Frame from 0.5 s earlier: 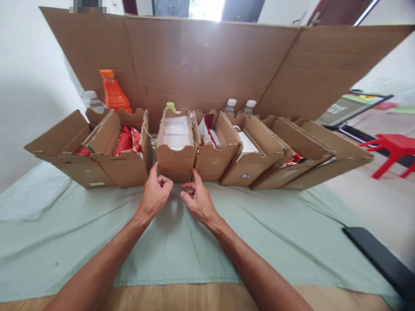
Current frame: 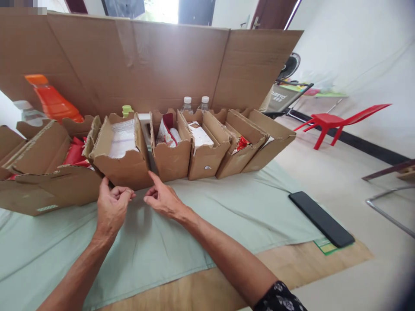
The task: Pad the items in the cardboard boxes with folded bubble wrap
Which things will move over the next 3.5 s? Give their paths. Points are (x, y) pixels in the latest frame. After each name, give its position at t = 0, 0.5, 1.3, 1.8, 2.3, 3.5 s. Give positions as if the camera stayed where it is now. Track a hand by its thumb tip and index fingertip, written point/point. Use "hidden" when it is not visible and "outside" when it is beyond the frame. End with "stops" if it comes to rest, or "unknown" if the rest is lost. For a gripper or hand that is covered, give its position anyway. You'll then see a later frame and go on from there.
cardboard box with white packet and sticker: (206, 147) (206, 147) (205, 146) (196, 146) stops
cardboard box with red and gold snack packet: (238, 146) (238, 146) (238, 146) (238, 146) (238, 146) (230, 143)
left hand: (133, 188)/(114, 172) (148, 198)/(143, 179) (169, 148)/(169, 148) (160, 152)/(161, 151) (141, 233)/(144, 218) (135, 243)/(139, 236)
right hand: (145, 199)/(148, 171) (200, 184)/(198, 172) (211, 167)/(216, 155) (199, 165)/(202, 154) (291, 166)/(288, 164) (267, 150)/(258, 155)

